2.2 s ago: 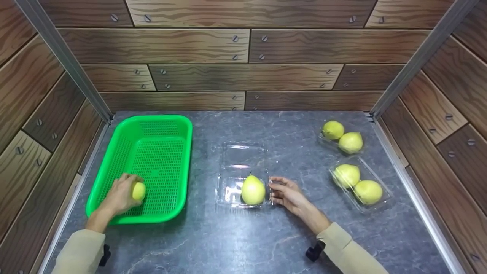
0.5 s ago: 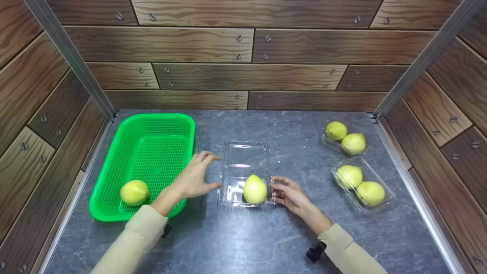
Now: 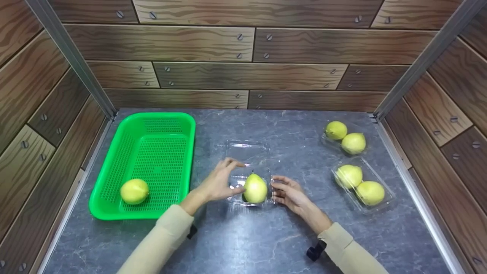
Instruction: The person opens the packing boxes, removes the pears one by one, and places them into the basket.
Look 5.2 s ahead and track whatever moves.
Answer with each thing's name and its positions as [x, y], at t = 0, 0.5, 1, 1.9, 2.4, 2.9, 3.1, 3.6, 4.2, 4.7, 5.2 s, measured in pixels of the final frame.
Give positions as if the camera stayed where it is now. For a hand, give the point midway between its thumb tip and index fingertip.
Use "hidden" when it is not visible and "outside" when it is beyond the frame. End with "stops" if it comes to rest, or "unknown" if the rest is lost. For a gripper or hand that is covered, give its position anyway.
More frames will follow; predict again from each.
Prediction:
yellow-green pear: [255, 189] [255, 189] [257, 188] [257, 187] [247, 179] [221, 166] [211, 163] [185, 166] [164, 183] [165, 190] [167, 193]
left hand: [253, 180] [264, 186] [270, 191] [270, 190] [260, 182] [236, 170] [227, 168] [201, 170] [181, 186] [182, 192] [183, 196]

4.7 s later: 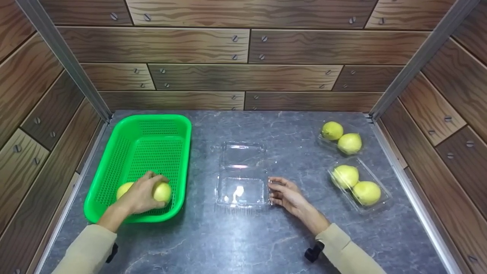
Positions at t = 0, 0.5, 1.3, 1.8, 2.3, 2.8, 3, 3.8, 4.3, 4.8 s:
open clear plastic clamshell box: [243, 176] [243, 176] [243, 176] [243, 176] [243, 176] [243, 176] [243, 176] [243, 175] [240, 169] [238, 163]
left hand: [178, 195] [180, 198] [185, 182] [209, 183] [234, 193] [249, 203] [252, 206] [252, 206] [250, 198] [248, 190]
right hand: [274, 185] [274, 185] [275, 185] [275, 184] [274, 184] [274, 184] [274, 185] [274, 183] [287, 175] [306, 172]

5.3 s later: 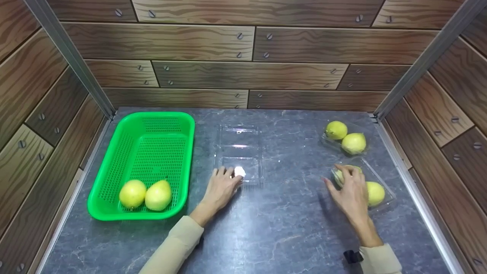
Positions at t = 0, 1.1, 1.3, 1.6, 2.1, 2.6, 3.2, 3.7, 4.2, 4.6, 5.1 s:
open clear plastic clamshell box: [239, 155] [231, 142] [230, 140] [228, 136] [227, 134] stops
clear plastic clamshell box with two pears: [362, 185] [361, 185] [362, 185] [362, 184] [362, 185] [362, 185] [361, 184] [348, 181] [336, 180] [328, 180] [314, 181]
left hand: [249, 182] [242, 167] [242, 165] [240, 160] [237, 156] [236, 154] [240, 153] [246, 157] [250, 162] [253, 165] [258, 169]
right hand: [335, 175] [354, 188] [353, 189] [353, 189] [354, 189] [354, 189] [353, 189] [341, 190] [329, 190] [323, 190] [311, 191]

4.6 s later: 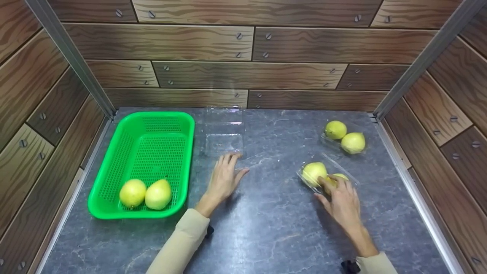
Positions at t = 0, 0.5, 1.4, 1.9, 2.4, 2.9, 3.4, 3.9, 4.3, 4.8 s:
clear plastic clamshell box with two pears: [327, 179] [313, 180] [289, 183] [276, 184] [274, 184] [274, 185] [272, 186] [267, 186] [263, 187] [258, 188]
left hand: [253, 165] [258, 168] [272, 182] [274, 188] [272, 192] [271, 192] [270, 193] [264, 193] [259, 194] [252, 194]
right hand: [322, 189] [310, 191] [288, 197] [277, 199] [279, 200] [295, 195] [295, 197] [289, 198] [284, 200] [277, 201]

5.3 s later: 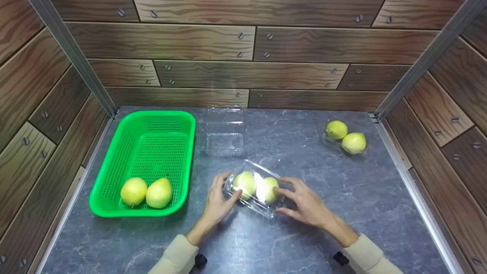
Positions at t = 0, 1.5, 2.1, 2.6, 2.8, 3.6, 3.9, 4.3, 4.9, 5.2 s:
left hand: [244, 184] [247, 201] stops
right hand: [281, 201] [290, 203] [286, 205] [285, 203] [284, 205] [276, 211] stops

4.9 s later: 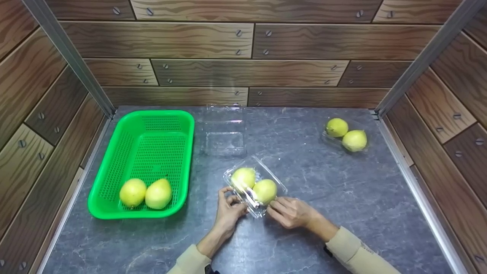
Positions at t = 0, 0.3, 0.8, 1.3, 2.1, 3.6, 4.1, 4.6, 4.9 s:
left hand: [249, 198] [249, 200] [249, 200] [249, 201] [249, 202] [234, 182] [235, 176] [237, 180] [238, 183]

